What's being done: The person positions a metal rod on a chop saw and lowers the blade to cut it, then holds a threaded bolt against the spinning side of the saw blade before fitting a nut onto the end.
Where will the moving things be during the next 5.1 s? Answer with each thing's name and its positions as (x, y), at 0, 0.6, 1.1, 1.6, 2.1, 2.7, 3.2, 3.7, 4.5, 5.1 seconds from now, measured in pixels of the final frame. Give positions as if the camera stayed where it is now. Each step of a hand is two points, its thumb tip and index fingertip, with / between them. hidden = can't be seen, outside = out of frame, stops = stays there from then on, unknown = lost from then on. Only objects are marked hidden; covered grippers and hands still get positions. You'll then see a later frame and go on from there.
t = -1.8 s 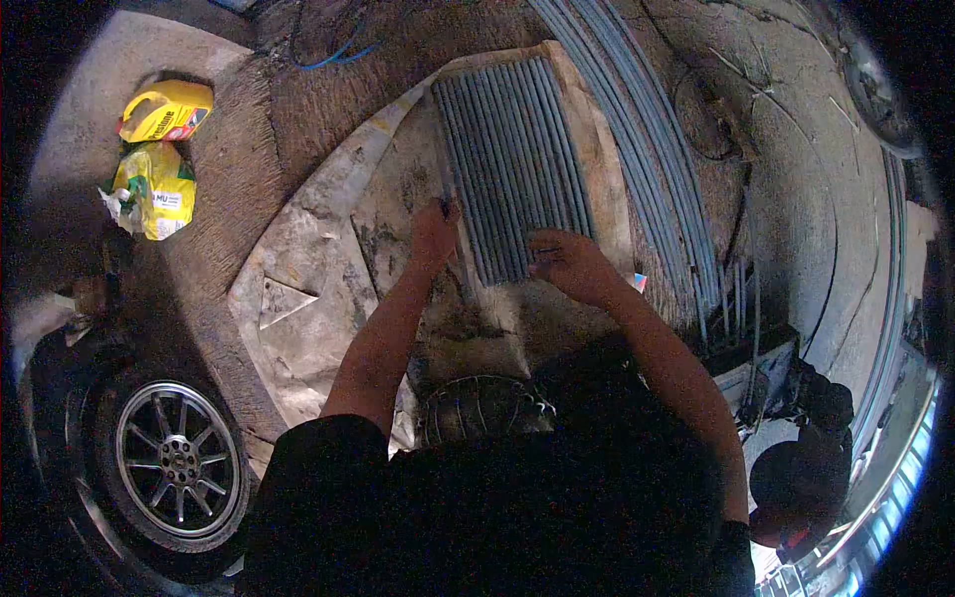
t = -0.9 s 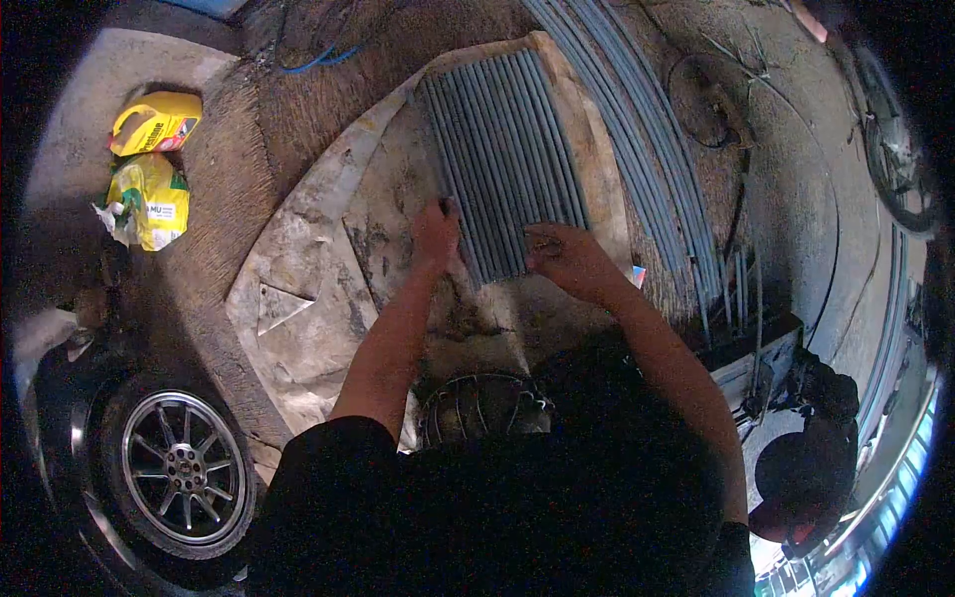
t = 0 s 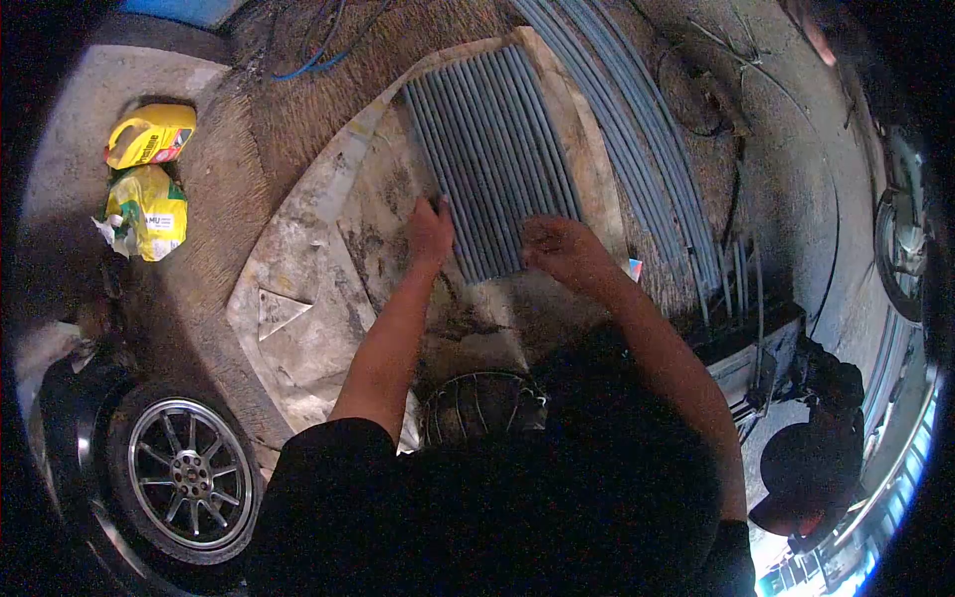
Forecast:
small blue and red packet: (634, 269) (634, 269) (655, 298) hidden hidden hidden hidden hidden hidden hidden
left hand: (440, 197)/(430, 202) (519, 217)/(503, 201) (651, 291)/(645, 278) (727, 366)/(728, 360) (730, 466)/(729, 458) (631, 421)/(633, 411) (645, 436)/(644, 429) (643, 437)/(641, 434) stops
right hand: (526, 258)/(529, 228) (636, 274)/(643, 259) (663, 288)/(666, 281) (603, 382)/(605, 377) (613, 407)/(610, 403) (625, 427)/(619, 417) (634, 418)/(636, 410) (628, 413)/(622, 411) (616, 396)/(631, 392) (627, 418)/(626, 417)

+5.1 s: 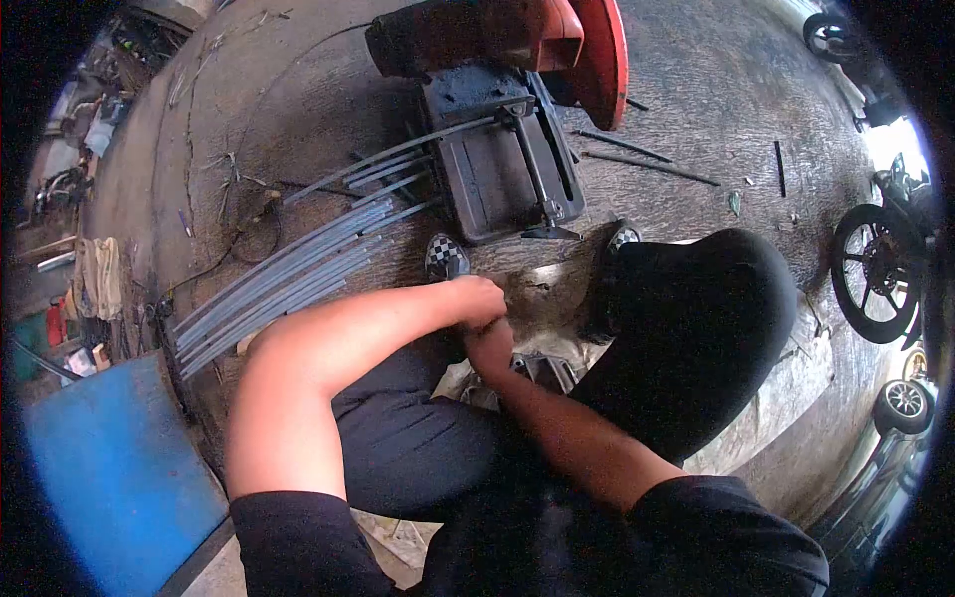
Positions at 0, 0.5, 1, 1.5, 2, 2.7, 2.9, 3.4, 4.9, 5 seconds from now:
long gray metal rod: (394, 151) (394, 151) (394, 151) (394, 151) (394, 151) (414, 148) (409, 151) (411, 147) (441, 137) (442, 136)
left hand: (478, 318)/(483, 315) (462, 291)/(465, 281) (457, 317)/(461, 313) (478, 229)/(470, 225) (510, 197)/(500, 195) (374, 156)/(387, 153) (364, 152)/(375, 149) (367, 161)/(374, 156) (407, 139)/(410, 143) (395, 142)/(403, 143)
right hand: (466, 326)/(477, 318) (473, 339)/(485, 336) (462, 351)/(462, 343) (468, 244)/(477, 234) (567, 228)/(553, 237) (557, 228)/(537, 235) (546, 231)/(541, 231) (541, 231)/(528, 242) (529, 301)/(523, 292) (640, 218)/(650, 217)

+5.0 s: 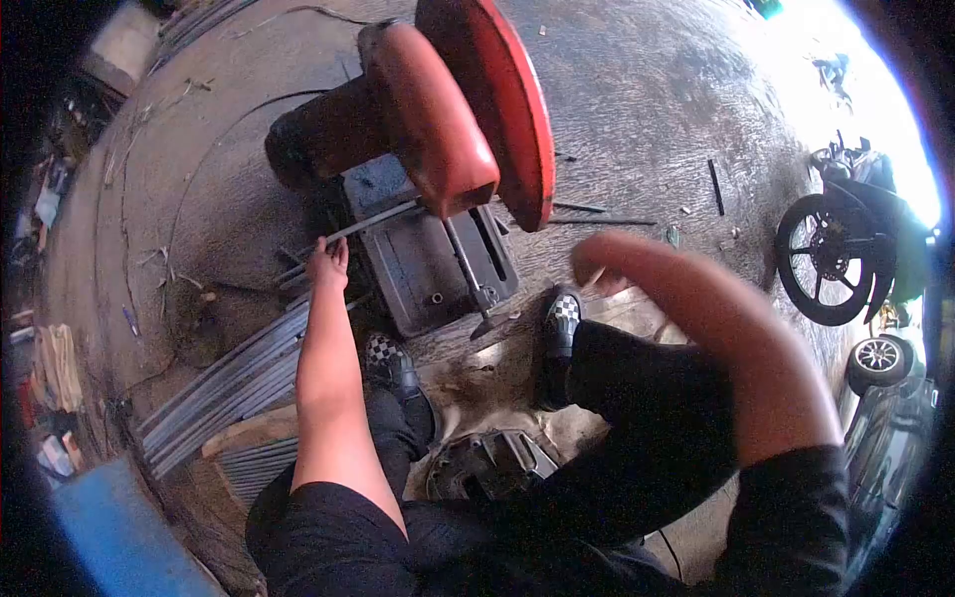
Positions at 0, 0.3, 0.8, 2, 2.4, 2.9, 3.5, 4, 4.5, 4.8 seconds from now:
long gray metal rod: (366, 224) (416, 193) (477, 183) stops
short dark metal rod: (597, 221) (571, 207) (581, 211) (536, 176) (531, 176) stops
left hand: (319, 236)/(327, 237) (317, 237)/(324, 229) (333, 233)/(333, 229) (339, 241)/(336, 239) (345, 242)/(341, 239) (355, 249)/(349, 244) (366, 254)/(359, 248) (378, 254)/(369, 247) (382, 257)/(372, 248) (387, 260)/(377, 250)
right hand: (577, 289)/(587, 285) (615, 230)/(618, 224) (605, 200)/(600, 206) (565, 163)/(560, 169) (557, 159)/(557, 163) (558, 156)/(556, 158) (557, 168)/(553, 164) (550, 162)/(545, 164) (553, 158)/(547, 156) (557, 154)/(551, 156)

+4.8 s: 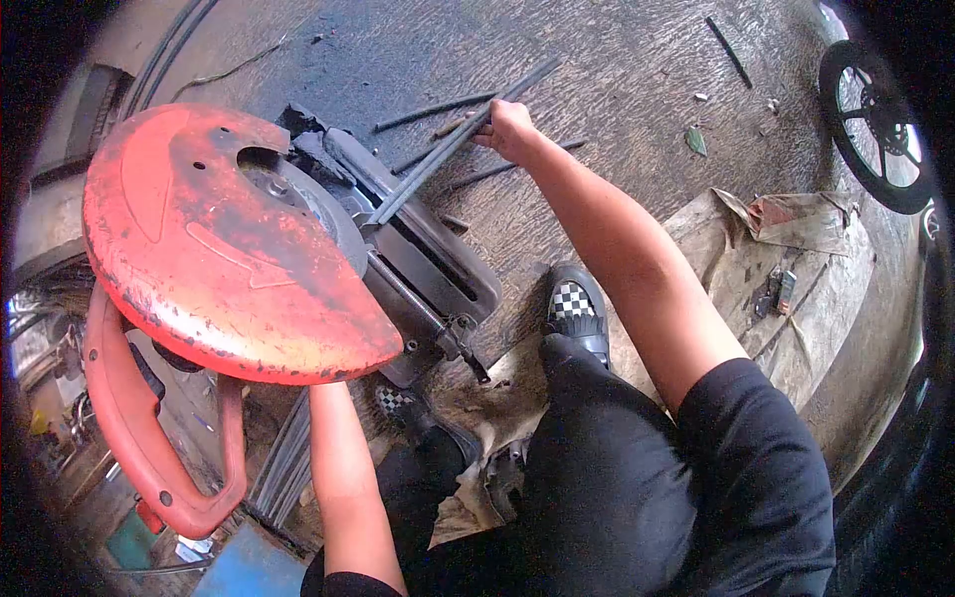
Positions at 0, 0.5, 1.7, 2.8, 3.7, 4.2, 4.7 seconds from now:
red chop saw arm with blade guard: (221, 270) (221, 270) (223, 273) (330, 275) (331, 270) (336, 272) (345, 245)
short dark metal rod: (464, 137) (464, 137) (470, 129) (471, 129) (475, 125) (515, 128) (524, 139)
left hand: (344, 332)/(333, 322) (351, 337)/(339, 324) (118, 513)/(110, 446) (463, 439)/(451, 437) (470, 440)/(455, 436) (468, 442)/(451, 444) (463, 452)/(452, 456)
right hand: (484, 102)/(478, 108) (495, 104)/(490, 108) (484, 94)/(485, 103) (486, 100)/(487, 103) (485, 97)/(486, 104) (533, 98)/(533, 104) (582, 382)/(566, 363)

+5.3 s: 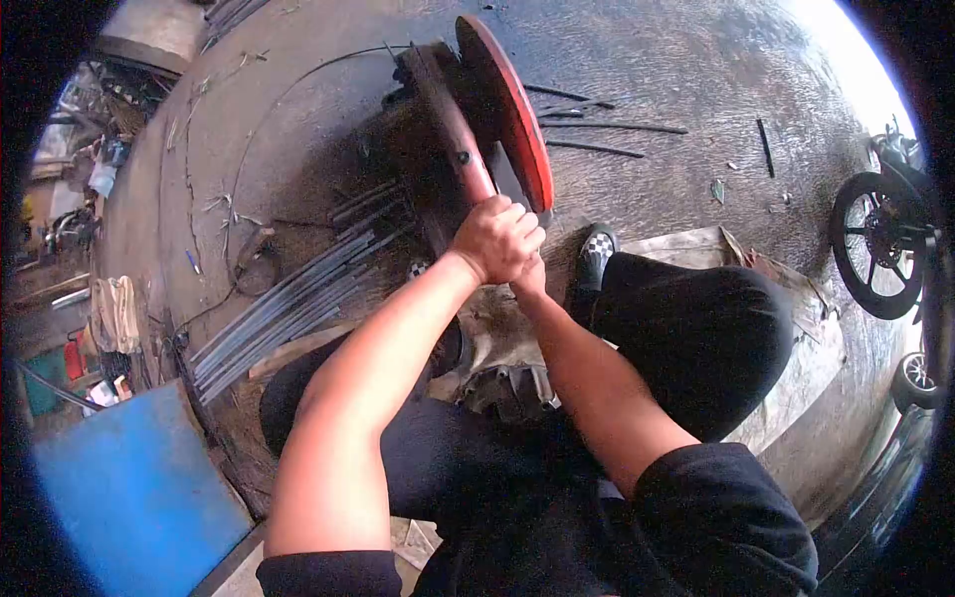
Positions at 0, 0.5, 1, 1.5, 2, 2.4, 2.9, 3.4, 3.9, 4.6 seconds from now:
metal vise screw with handle: (522, 272) (525, 275) (528, 273) (526, 274) (524, 255) (526, 251) hidden hidden hidden hidden
left hand: (532, 253)/(528, 243) (536, 249)/(527, 243) (536, 250)/(527, 242) (540, 250)/(527, 241) (521, 214)/(505, 177) (518, 207)/(466, 174) (509, 211)/(470, 184) (505, 210)/(453, 181) (502, 207)/(456, 176) (504, 209)/(456, 174)
right hand: (502, 252)/(512, 243) (513, 251)/(519, 242) (527, 244)/(521, 246) (513, 255)/(521, 239) (496, 249)/(520, 225) (528, 227)/(525, 240) (509, 229)/(492, 243) (519, 218)/(507, 233) (513, 229)/(506, 243) (515, 237)/(510, 248)

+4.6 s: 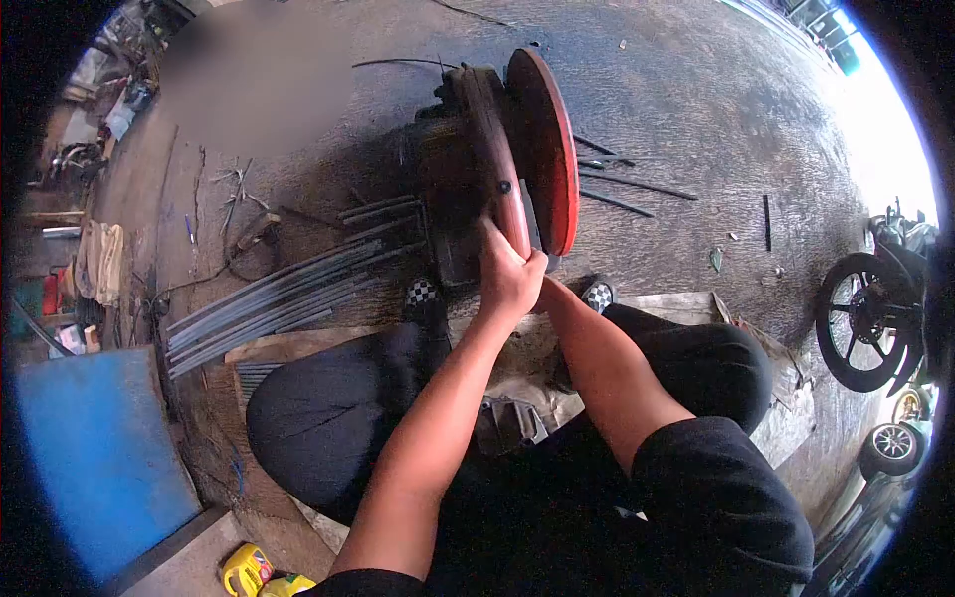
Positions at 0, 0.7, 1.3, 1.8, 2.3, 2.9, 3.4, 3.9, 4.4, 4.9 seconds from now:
red chop saw arm with blade guard: (522, 157) (522, 154) (526, 139) (526, 129) (523, 106) (526, 118) (520, 128) (520, 136) stops
left hand: (532, 248)/(494, 205) (531, 250)/(494, 210) (534, 221)/(496, 180) (543, 188)/(497, 156) (523, 151)/(501, 142) (528, 188)/(498, 166) (528, 209)/(496, 187) (526, 223)/(495, 201) (525, 229)/(495, 210) (525, 235)/(495, 214)
right hand: (520, 274)/(512, 284) (514, 287)/(510, 293) (508, 285)/(506, 290) (581, 262)/(584, 271) (553, 128)/(574, 92) (557, 163)/(578, 127) (554, 177)/(575, 147) (551, 194)/(575, 162) (549, 203)/(573, 171) (547, 208)/(571, 178)

